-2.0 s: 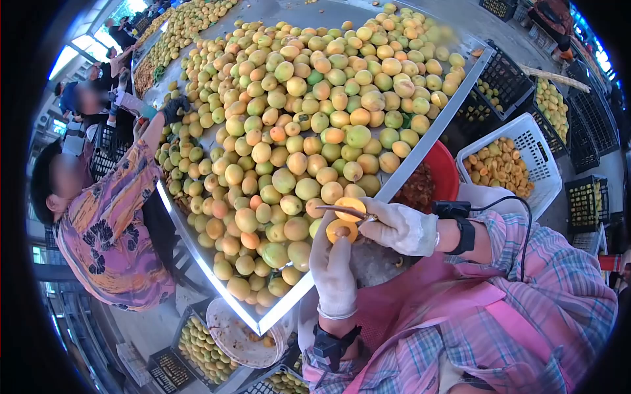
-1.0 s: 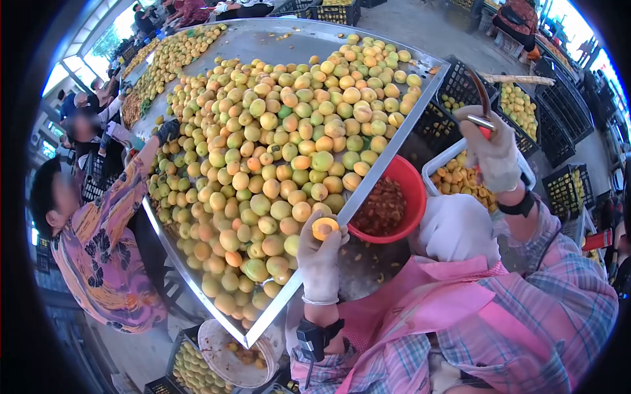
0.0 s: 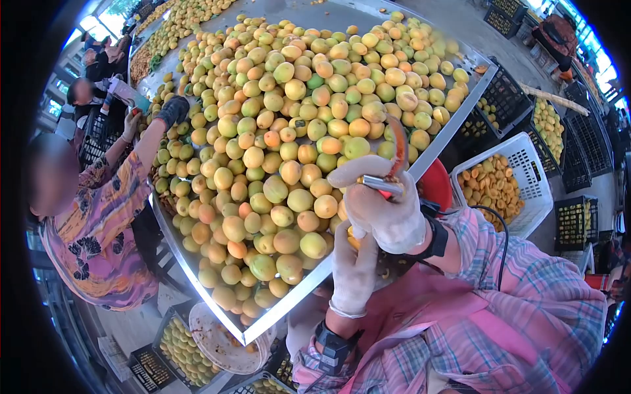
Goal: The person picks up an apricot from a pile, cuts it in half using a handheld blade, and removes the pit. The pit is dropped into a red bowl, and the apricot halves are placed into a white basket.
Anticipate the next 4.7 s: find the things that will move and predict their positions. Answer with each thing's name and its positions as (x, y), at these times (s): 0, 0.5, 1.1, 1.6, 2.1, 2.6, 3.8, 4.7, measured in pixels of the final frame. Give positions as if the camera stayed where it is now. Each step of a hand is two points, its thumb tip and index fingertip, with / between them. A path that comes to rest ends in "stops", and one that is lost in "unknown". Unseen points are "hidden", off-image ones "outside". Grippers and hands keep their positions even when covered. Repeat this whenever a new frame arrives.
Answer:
curved knife with red handle: (392, 179) (373, 146) (380, 174) (353, 221) (423, 195) (431, 206) (271, 118) (275, 131)
orange apricot half: (355, 236) (368, 241) (347, 235) (342, 241) (339, 237) (411, 224) hidden hidden
brown apricot pit: (363, 241) (366, 241) (348, 237) (346, 238) hidden hidden hidden hidden
left hand: (370, 235)/(360, 222) (380, 242)/(367, 222) (362, 238)/(345, 219) (353, 252)/(347, 225) (351, 247)/(332, 210) (399, 254)/(376, 210) (370, 255)/(363, 223) (364, 249)/(355, 219)
right hand: (354, 197)/(342, 189) (362, 143)/(336, 162) (364, 210)/(349, 196) (348, 235)/(342, 207) (422, 214)/(414, 198) (421, 225)/(416, 212) (271, 131)/(280, 122) (282, 160)/(277, 142)

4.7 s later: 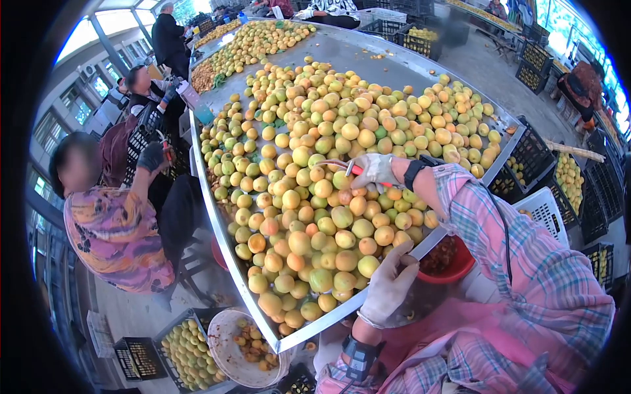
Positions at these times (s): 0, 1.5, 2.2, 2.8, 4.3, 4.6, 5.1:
curved knife with red handle: (352, 167) (354, 159) (365, 130) (376, 159) (417, 252) (411, 256) (411, 258)
yellow apricot: hidden hidden hidden (367, 177) (391, 247) (388, 250) (392, 253)
left hand: (416, 268)/(410, 245) (415, 273)/(410, 249) (421, 269)/(417, 248) (410, 258)/(401, 237) (380, 253)/(389, 233) (381, 255)/(389, 236) (401, 261)/(383, 240)
right hand: (356, 191)/(350, 178) (357, 170)/(356, 168) (363, 141)/(366, 133) (372, 180)/(371, 173) (416, 264)/(408, 234) (412, 270)/(405, 234) (411, 268)/(406, 230)

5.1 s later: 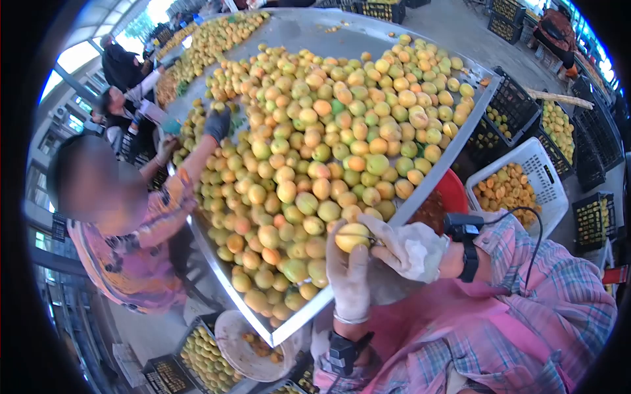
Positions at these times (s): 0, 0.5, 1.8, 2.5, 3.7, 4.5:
curved knife with red handle: (375, 239) (373, 246) (392, 230) (387, 230) (386, 239) (379, 241)
yellow apricot: (353, 237) (350, 243) (370, 222) (368, 227) (358, 240) (357, 240)
left hand: (362, 245)/(343, 224) (353, 249)/(348, 228) (366, 226)/(387, 219) (382, 229)/(373, 216) (374, 246)/(347, 224) (371, 240)/(354, 225)
right hand: (378, 250)/(364, 211) (376, 259)/(363, 218) (383, 240)/(378, 202) (386, 239)/(374, 203) (382, 251)/(364, 218) (381, 253)/(364, 219)

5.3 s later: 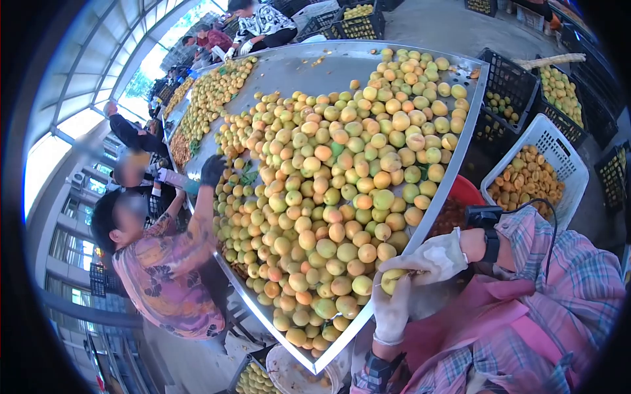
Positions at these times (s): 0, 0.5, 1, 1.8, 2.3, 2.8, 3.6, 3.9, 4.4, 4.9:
curved knife with red handle: (414, 273) (408, 265) (407, 267) (414, 252) (440, 259) (561, 260) (576, 205) (578, 208) (563, 242) (525, 300)
yellow apricot: (394, 281) (388, 273) (389, 273) (395, 265) (415, 273) (547, 252) (568, 179) (571, 182) (548, 231) (491, 312)
yellow apricot half: hidden hidden hidden (394, 291) (400, 295) (542, 273) (566, 190) (569, 193) hidden hidden
left hand: (405, 277)/(397, 264) (400, 276)/(381, 264) (389, 274)/(386, 270) (378, 285)/(405, 277) (382, 297)/(393, 281) (512, 281)/(499, 259) (517, 288)/(514, 273) (513, 295)/(511, 278) (524, 294)/(510, 268) (497, 318)/(487, 296)
right hand: (411, 284)/(381, 266) (403, 275)/(380, 257) (405, 274)/(381, 255) (398, 270)/(387, 259) (423, 282)/(399, 258) (560, 256)/(541, 256) (571, 184)/(566, 182) (574, 185)/(567, 184) (554, 237)/(540, 226) (513, 308)/(496, 295)

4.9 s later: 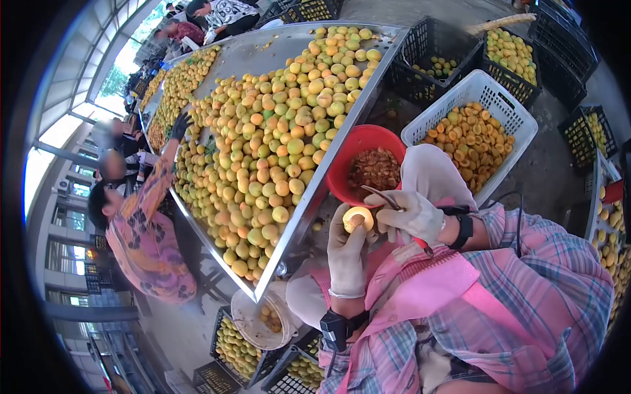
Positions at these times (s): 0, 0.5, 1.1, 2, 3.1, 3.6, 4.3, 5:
curved knife with red handle: (402, 215) (416, 169) (389, 203) (376, 198) (368, 207) (360, 217) (351, 229) (356, 234)
yellow apricot: (358, 220) (362, 236) (367, 246) (389, 258) (383, 259) hidden hidden (343, 234)
left hand: (362, 224)/(355, 205) (373, 237)/(366, 224) (387, 239)/(377, 228) (403, 264)/(402, 249) (383, 247)/(380, 236) (382, 247)/(381, 230) (339, 246)/(337, 228) (356, 238)/(345, 230)
right hand: (381, 217)/(369, 208) (388, 181)/(378, 195) (363, 234)/(357, 228) (365, 209)/(356, 233) (350, 235)/(350, 234) unknown

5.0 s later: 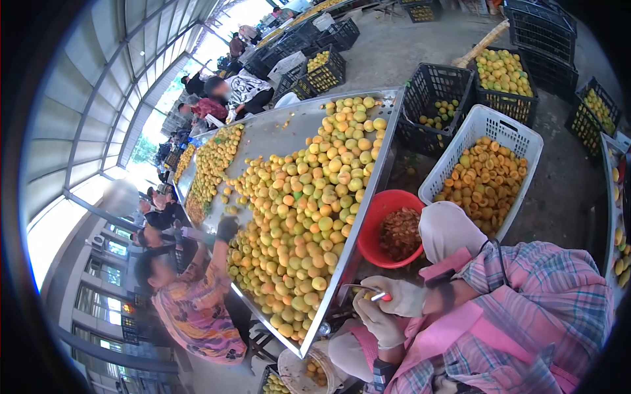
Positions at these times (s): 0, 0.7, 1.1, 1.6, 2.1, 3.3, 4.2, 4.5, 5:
curved knife with red handle: (380, 295) (382, 276) (379, 272) (398, 267) (463, 162) (325, 154) (293, 249) (300, 255) (307, 255)
yellow apricot: (369, 295) (370, 301) (378, 295) (399, 282) hidden hidden hidden hidden hidden
yellow-green apricot: hidden hidden hidden hidden hidden hidden (293, 258) (296, 268) (300, 269)
left hand: (380, 297)/(370, 292) (351, 304)/(367, 290) (369, 294)/(370, 281) (384, 283)/(384, 268) (357, 280)/(365, 267) (295, 257)/(301, 246) (295, 267)/(299, 255) (306, 272)/(290, 264) (308, 273)/(295, 266)
right hand: (373, 304)/(364, 285) (375, 285)/(370, 279) (376, 284)/(375, 274) (397, 278)/(396, 270) (458, 172)/(459, 166) (328, 161)/(326, 154) (293, 262)/(283, 248) (296, 264)/(291, 257) (302, 266)/(295, 258)

